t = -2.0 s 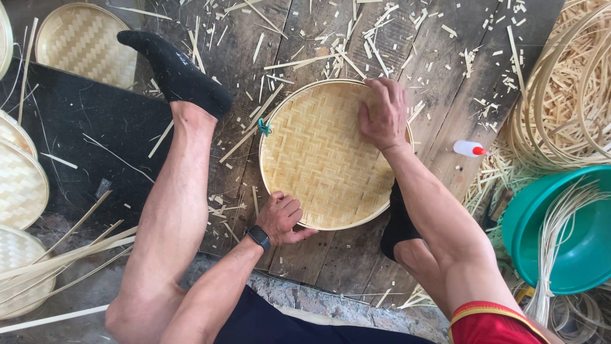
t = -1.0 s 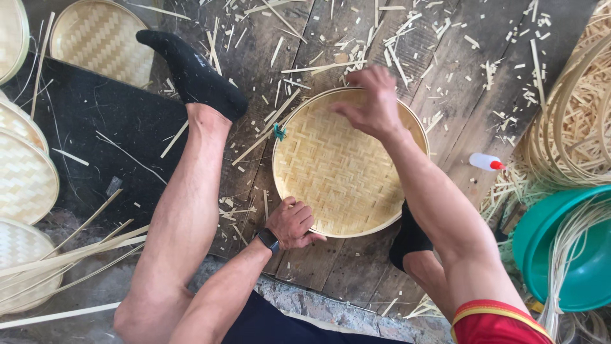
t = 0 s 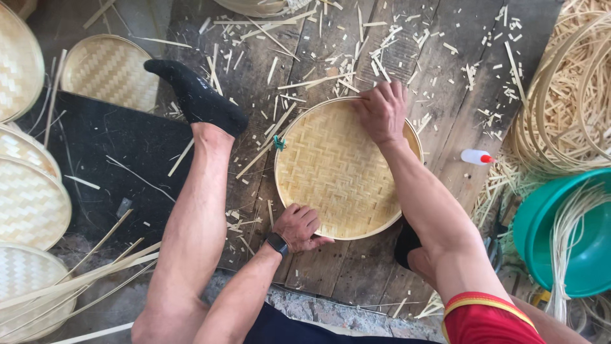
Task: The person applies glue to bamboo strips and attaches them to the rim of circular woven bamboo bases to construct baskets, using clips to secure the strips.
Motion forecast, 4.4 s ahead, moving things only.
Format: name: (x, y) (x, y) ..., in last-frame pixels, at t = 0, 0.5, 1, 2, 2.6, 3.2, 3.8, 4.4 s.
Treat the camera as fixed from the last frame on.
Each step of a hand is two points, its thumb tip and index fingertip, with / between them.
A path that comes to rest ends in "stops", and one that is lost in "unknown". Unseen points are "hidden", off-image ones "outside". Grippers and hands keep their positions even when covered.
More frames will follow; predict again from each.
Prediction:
round woven bamboo tray with rim: (348, 168) (349, 170) (350, 171) (348, 169) (354, 167) (349, 175) (346, 156) (348, 159)
left hand: (331, 242)/(312, 227) (333, 242)/(314, 227) (335, 243)/(315, 229) (344, 247)/(322, 231) (346, 245)/(324, 231) (346, 246)/(324, 233) (344, 235)/(321, 225) (342, 238)/(319, 228)
right hand: (343, 103)/(358, 101) (389, 113)/(398, 113) (412, 136)/(425, 140) (418, 158)/(425, 158) (418, 124)/(419, 127) (415, 137)/(427, 132) (365, 231)/(366, 226) (359, 238)/(357, 231)

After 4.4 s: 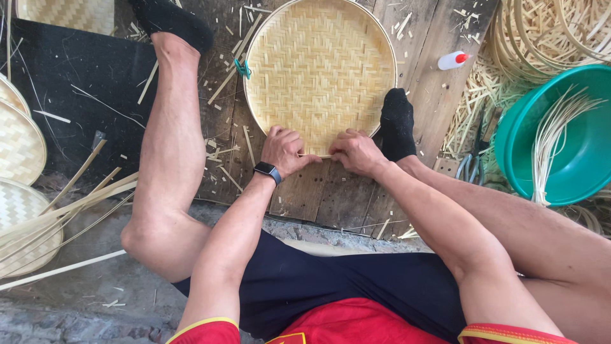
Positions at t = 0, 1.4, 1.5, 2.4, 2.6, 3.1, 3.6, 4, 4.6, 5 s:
left hand: (320, 161)/(297, 154) (303, 148)/(296, 148) (303, 147)/(298, 149) (303, 151)/(293, 145) (300, 146)/(294, 143) (302, 145)/(295, 142) (307, 146)/(300, 143) (291, 140)/(288, 139) (289, 138)/(284, 133) (279, 130)/(273, 130)
right hand: (336, 158)/(334, 152) (341, 151)/(340, 143) (329, 151)/(330, 147) (340, 152)/(336, 150) (340, 147)/(342, 144) (325, 151)/(319, 145) (320, 148)/(321, 145) (317, 150)/(317, 145) (311, 146)/(315, 141) (317, 149)/(328, 142)

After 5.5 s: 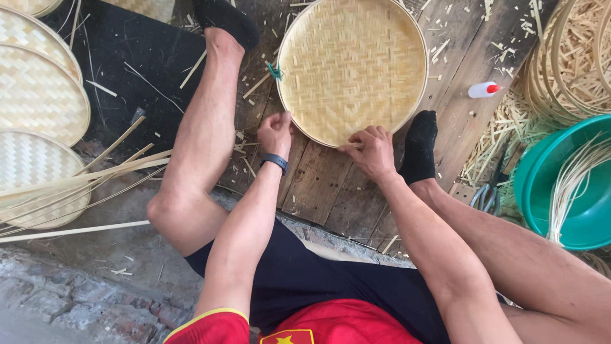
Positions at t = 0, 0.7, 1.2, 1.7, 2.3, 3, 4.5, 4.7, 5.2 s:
round woven bamboo tray with rim: (352, 71) (346, 73) (344, 69) (338, 74) (333, 76) (332, 75) (342, 77) (333, 81) (332, 73)
small teal clip: (274, 71) (274, 71) (274, 71) (274, 71) (274, 71) (274, 71) (274, 71) (424, 100) (376, 164)
left hand: (295, 120)/(291, 120) (299, 126)/(293, 123) (340, 153)/(332, 152) (347, 159)/(338, 148) (330, 157)/(317, 151) (321, 154)/(323, 140) (314, 146)/(316, 139) (348, 164)/(348, 151) (318, 153)/(319, 149)
right hand: (341, 151)/(353, 145) (352, 133)/(357, 135) (343, 119)/(354, 125) (352, 122)/(363, 126) (356, 118)/(363, 120) (359, 120)/(369, 124) (372, 109)/(376, 108) (407, 124)/(400, 104) (366, 165)/(371, 142)

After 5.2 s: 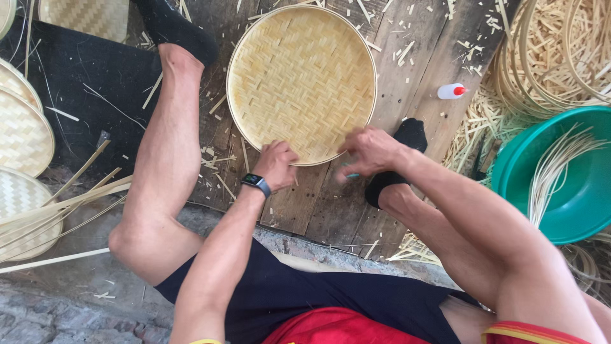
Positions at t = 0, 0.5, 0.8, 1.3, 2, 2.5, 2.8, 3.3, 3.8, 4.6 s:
round woven bamboo tray with rim: (302, 86) (304, 83) (314, 84) (319, 86) (335, 121) (333, 122) (351, 121) (368, 174) (378, 163) (332, 129)
small teal clip: (351, 175) (351, 192) stops
left hand: (296, 166)/(297, 162) (325, 167)/(316, 167) (312, 160)/(310, 157) (335, 165)/(328, 162) (277, 132)/(256, 122) (275, 133)/(263, 127) (270, 126)/(258, 114) (347, 189)/(350, 168) (340, 179)/(348, 155) (275, 134)/(262, 121)
right hand: (341, 176)/(345, 152) (327, 133)/(337, 132) (329, 134)/(340, 135) (340, 118)/(346, 121) (402, 133)/(420, 138) (396, 126)/(403, 134) (437, 115)/(441, 96) (400, 171)/(405, 147) (419, 157)/(423, 140) (462, 128)/(483, 126)

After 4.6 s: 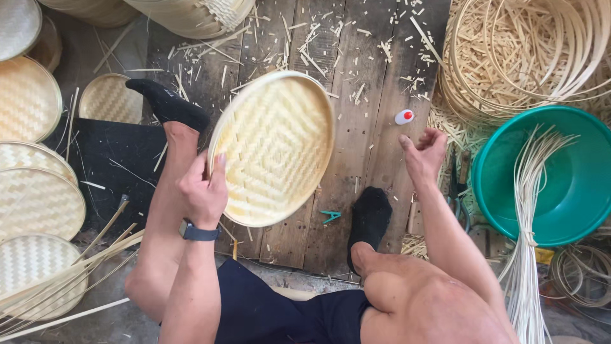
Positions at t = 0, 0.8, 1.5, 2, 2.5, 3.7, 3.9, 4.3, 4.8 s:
round woven bamboo tray with rim: (272, 149) (326, 85) (327, 87) (286, 117) (452, 79) hidden hidden hidden hidden
small teal clip: (331, 216) (331, 216) (331, 216) (331, 216) (331, 216) (331, 216) (331, 216) (356, 217) (386, 219)
white glue bottle with red cap: (404, 117) (338, 153) (356, 140) (394, 112) stops
left hand: (222, 158)/(213, 150) (319, 130)/(300, 93) (324, 132)/(305, 95) (230, 128)/(228, 113) (278, 179)/(273, 157) outside (36, 191)/(27, 177) outside outside
right hand: (401, 135)/(422, 130) (337, 156)/(337, 141) (352, 145)/(358, 134) (395, 132)/(419, 124) (547, 159)/(535, 148) (355, 210)/(361, 192) (331, 227)/(317, 207) (332, 227)/(329, 217) (384, 221)/(393, 202)

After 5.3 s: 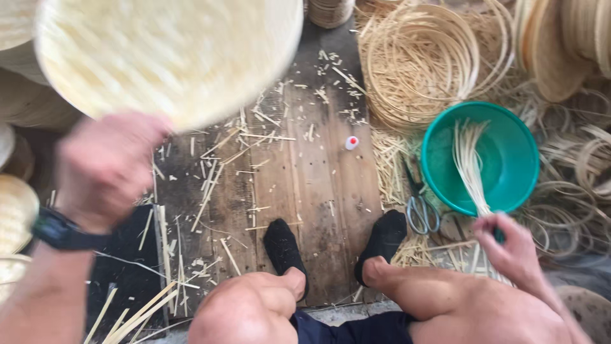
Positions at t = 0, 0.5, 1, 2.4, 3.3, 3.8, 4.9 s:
small teal clip: (497, 232) hidden hidden (351, 176) (352, 177) hidden (266, 116)
round woven bamboo base: (170, 43) (273, 157) (277, 169) (292, 183) (293, 178) (291, 182) (278, 165)
thin bamboo rim hoop: hidden (428, 47) (387, 23) (292, 185) (293, 179) (293, 185) (278, 166)
left hand: (134, 142)/(158, 125) (258, 225)/(275, 206) (285, 218)/(277, 205) (268, 143)/(268, 134) (268, 138)/(266, 135) (267, 139)/(269, 136) (273, 216)/(265, 202)
right hand: (478, 238)/(477, 230) (416, 114)/(417, 102) (396, 87)/(391, 86) (347, 172)/(348, 164) (347, 172)/(349, 165) (310, 133)/(309, 140) (324, 221)/(317, 208)

